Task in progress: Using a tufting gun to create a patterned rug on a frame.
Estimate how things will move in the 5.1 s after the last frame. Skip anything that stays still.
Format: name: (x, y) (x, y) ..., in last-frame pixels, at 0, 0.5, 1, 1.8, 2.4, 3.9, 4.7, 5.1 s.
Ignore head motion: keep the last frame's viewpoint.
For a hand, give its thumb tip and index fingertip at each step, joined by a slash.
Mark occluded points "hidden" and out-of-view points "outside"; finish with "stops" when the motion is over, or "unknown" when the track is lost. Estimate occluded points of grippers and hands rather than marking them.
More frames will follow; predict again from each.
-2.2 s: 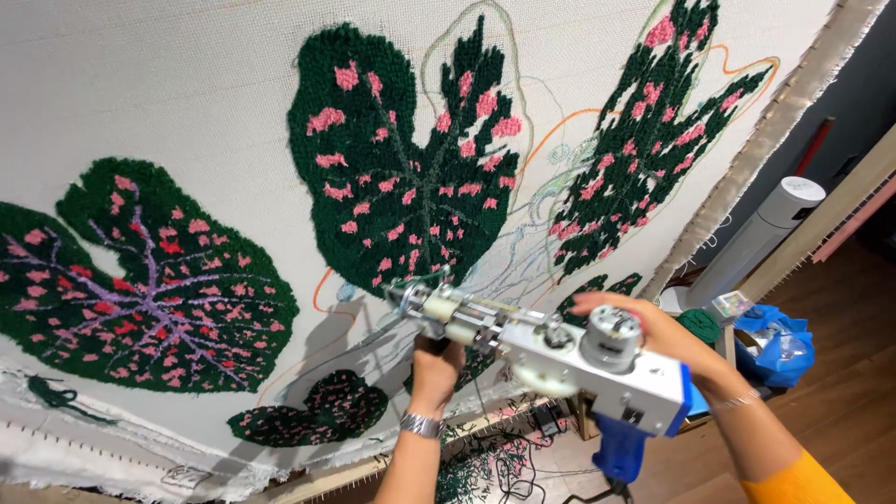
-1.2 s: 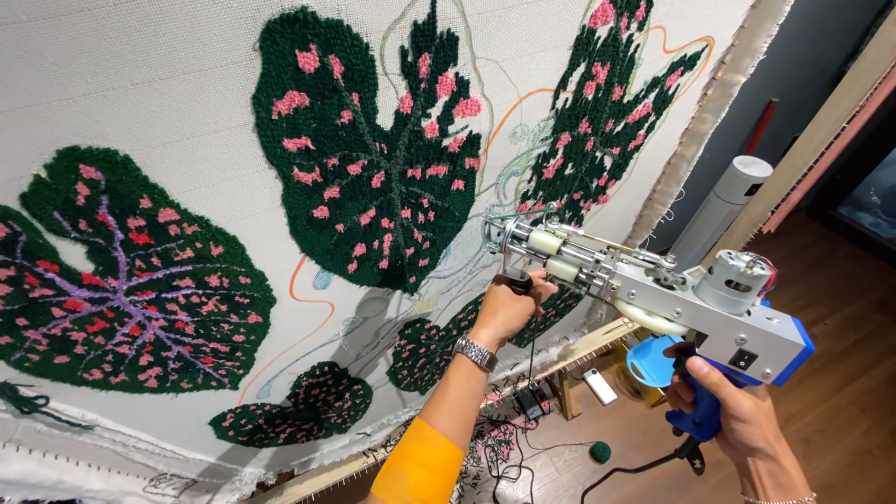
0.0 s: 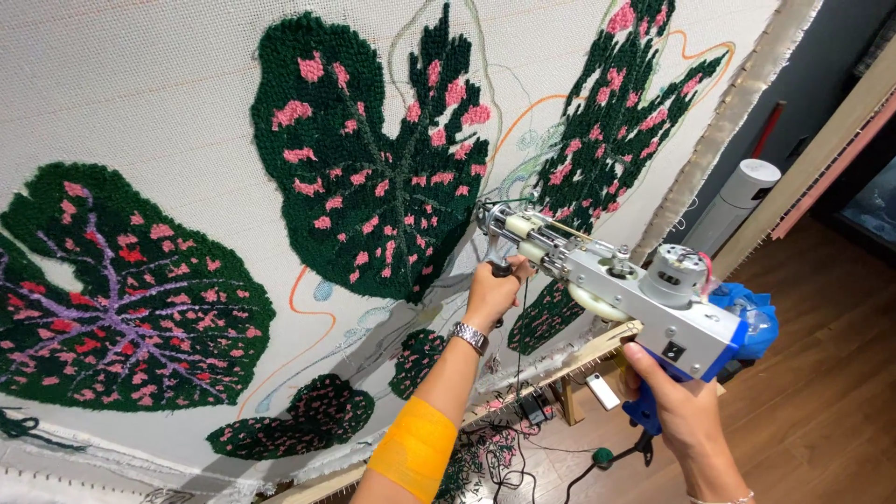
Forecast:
silver and blue tufting gun: (633, 298) (582, 300) (577, 296) (583, 290) (593, 285) (654, 305) stops
left hand: (529, 262)/(527, 263) (508, 247)/(507, 251) (493, 265)/(492, 272) (493, 255)/(487, 253) (506, 231)/(493, 247) (554, 283)/(554, 287) stops
right hand: (631, 349)/(636, 345) (568, 346)/(573, 354) (561, 333)/(566, 347) (566, 324)/(571, 334) (579, 329)/(583, 335) (660, 363)/(655, 356) (662, 359)/(652, 347) (657, 356)/(654, 355)

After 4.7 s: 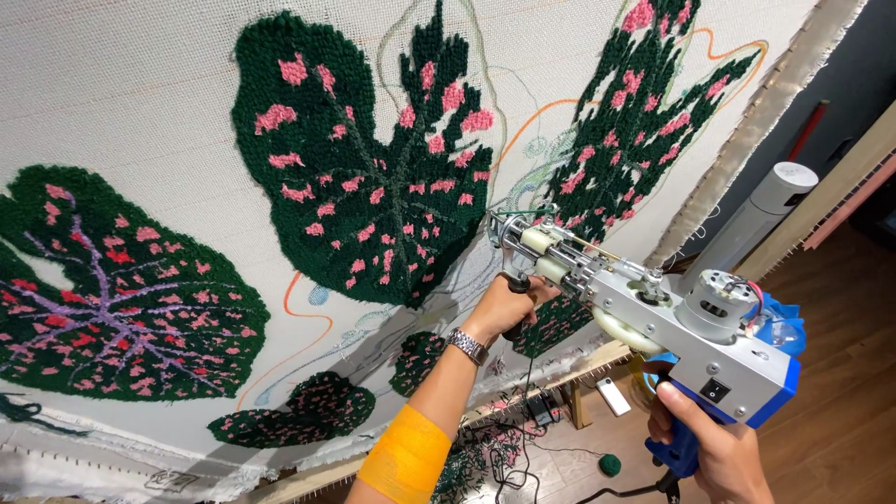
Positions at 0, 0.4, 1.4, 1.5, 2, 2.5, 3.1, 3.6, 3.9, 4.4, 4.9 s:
silver and blue tufting gun: (664, 325) (659, 321) (631, 318) (650, 324) (659, 327) (654, 323) (590, 314) (588, 308) (589, 312) (598, 310) (608, 299)
left hand: (556, 292)/(553, 297) (554, 289)/(554, 292) (537, 274)/(537, 278) (545, 282)/(546, 282) (548, 290)/(553, 287) (545, 285)/(550, 287) (513, 260)/(505, 271) (507, 260)/(497, 278) (498, 271)/(496, 284) (510, 256)/(500, 275) (520, 236)/(500, 261)
right hand: (666, 388)/(657, 372) (660, 384)/(658, 381) (624, 382)/(627, 387) (644, 386)/(647, 387) (660, 391)/(655, 381) (654, 386)/(653, 381) (574, 368)/(578, 375) (571, 360)/(574, 371) (573, 361)/(578, 368) (577, 362)/(579, 374) (584, 357)/(589, 366)

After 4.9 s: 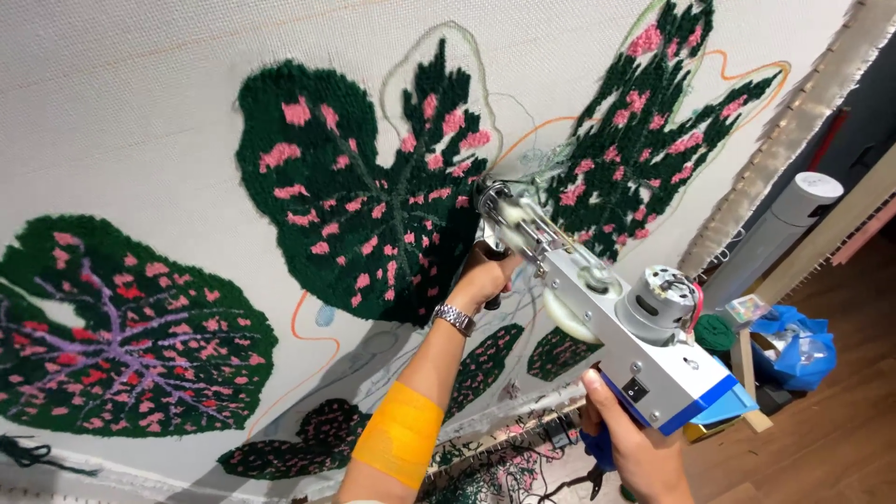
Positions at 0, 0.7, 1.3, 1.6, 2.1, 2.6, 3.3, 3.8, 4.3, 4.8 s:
silver and blue tufting gun: (613, 319) (699, 349) (690, 356) (678, 350) (667, 339) (605, 332) (614, 321) (620, 313) (622, 308) (630, 310)
left hand: (524, 255)/(505, 280) (568, 289)/(560, 303) (571, 306)/(576, 311) (567, 313)/(568, 319) (566, 310)/(561, 316) (532, 278)/(530, 282) (533, 255)/(526, 267) (536, 248)/(523, 266) (535, 239)/(520, 250) (539, 236)/(527, 255)
right hand: (589, 381)/(595, 390) (696, 425)/(694, 413) (699, 428)/(692, 409) (685, 422)/(672, 409) (676, 412)/(668, 406) (601, 399)/(606, 403) (597, 377)/(604, 378) (600, 368)/(608, 369) (601, 365)/(602, 363) (607, 370)/(613, 379)

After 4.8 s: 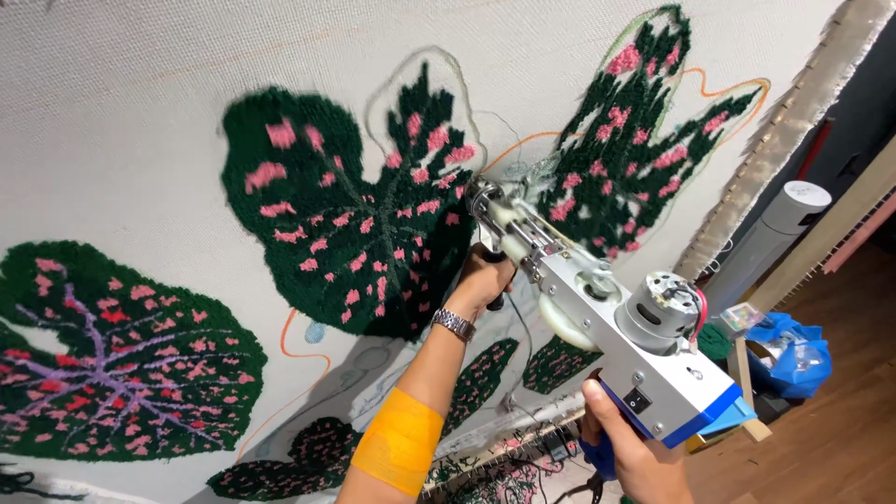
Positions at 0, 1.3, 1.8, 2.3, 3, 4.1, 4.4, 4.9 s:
silver and blue tufting gun: (613, 326) (716, 369) (680, 366) (661, 357) (602, 337) (619, 323) (632, 326) (716, 349)
left hand: (523, 252)/(512, 271) (575, 307)/(576, 310) (562, 325)/(561, 332) (556, 320)/(554, 324) (522, 284)/(511, 306) (524, 261)/(512, 281) (532, 263)/(518, 285) (579, 292)/(584, 297)
right hand: (589, 389)/(595, 398) (722, 445)/(692, 412) (690, 442)/(676, 423) (667, 429)/(666, 419) (588, 400)/(594, 413) (598, 388)/(605, 385) (615, 393)/(620, 390) (720, 432)/(714, 405)

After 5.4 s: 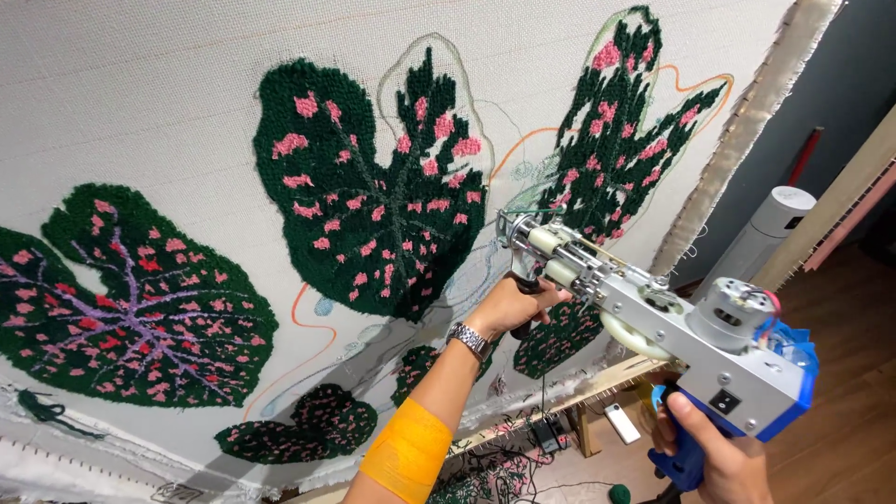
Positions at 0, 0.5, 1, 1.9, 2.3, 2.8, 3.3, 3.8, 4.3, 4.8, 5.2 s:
silver and blue tufting gun: (672, 332) (652, 330) (606, 312) (591, 306) (581, 307) (581, 302) (614, 298) (706, 314) (724, 327) (713, 326) (700, 328)
left hand: (565, 296)/(562, 300) (556, 303)/(553, 307) (527, 275)/(525, 280) (521, 255)/(504, 280) (514, 253)/(506, 261) (513, 246)/(497, 256) (525, 242)/(515, 257) (575, 260)/(571, 272) (529, 245)/(541, 242) (497, 233)/(503, 231) (533, 287)/(534, 261)
right hand: (678, 399)/(674, 380) (659, 392)/(658, 385) (596, 369)/(598, 374) (576, 357)/(582, 356) (570, 355)/(576, 354) (563, 353)/(571, 361) (596, 354)/(602, 357) (713, 387)/(707, 370) (726, 396)/(696, 370) (718, 397)/(690, 372) (705, 398)/(690, 376)

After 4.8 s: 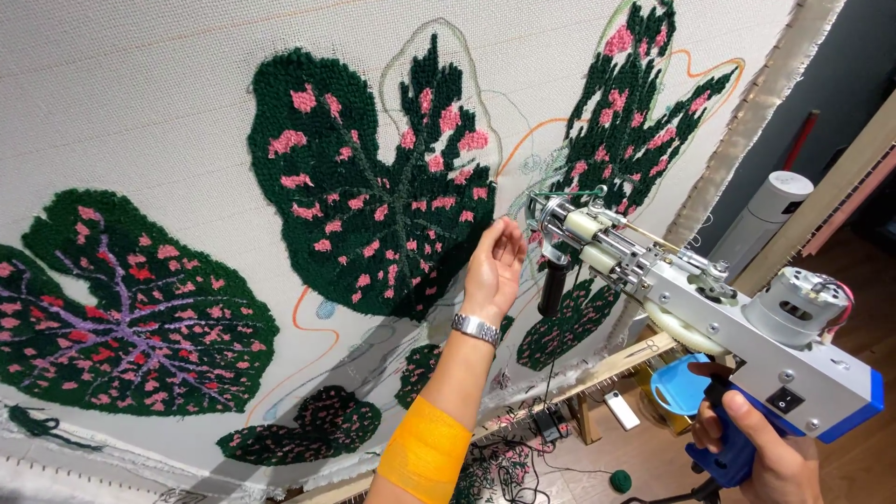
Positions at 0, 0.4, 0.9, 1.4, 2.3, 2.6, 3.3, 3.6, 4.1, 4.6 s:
silver and blue tufting gun: (722, 321) (709, 323) (685, 318) (681, 317) (611, 301) (608, 298) (617, 284) (638, 291) (727, 321) (606, 318)
left hand: (497, 228)/(503, 226) (535, 282)/(536, 256) (564, 284)/(559, 288) (561, 294)/(558, 299) (533, 257)/(527, 269) (529, 249)/(518, 266) (531, 231)/(522, 247) (541, 249)/(531, 260) (580, 260)/(581, 269) (491, 318)/(493, 330)
right hand: (730, 393)/(699, 367) (716, 394)/(699, 371) (697, 391)/(682, 372) (691, 390)/(678, 368) (601, 363)/(603, 370) (594, 356)/(599, 361) (599, 341)/(602, 353) (627, 355)/(622, 345) (734, 400)/(717, 373) (725, 376)/(666, 345)

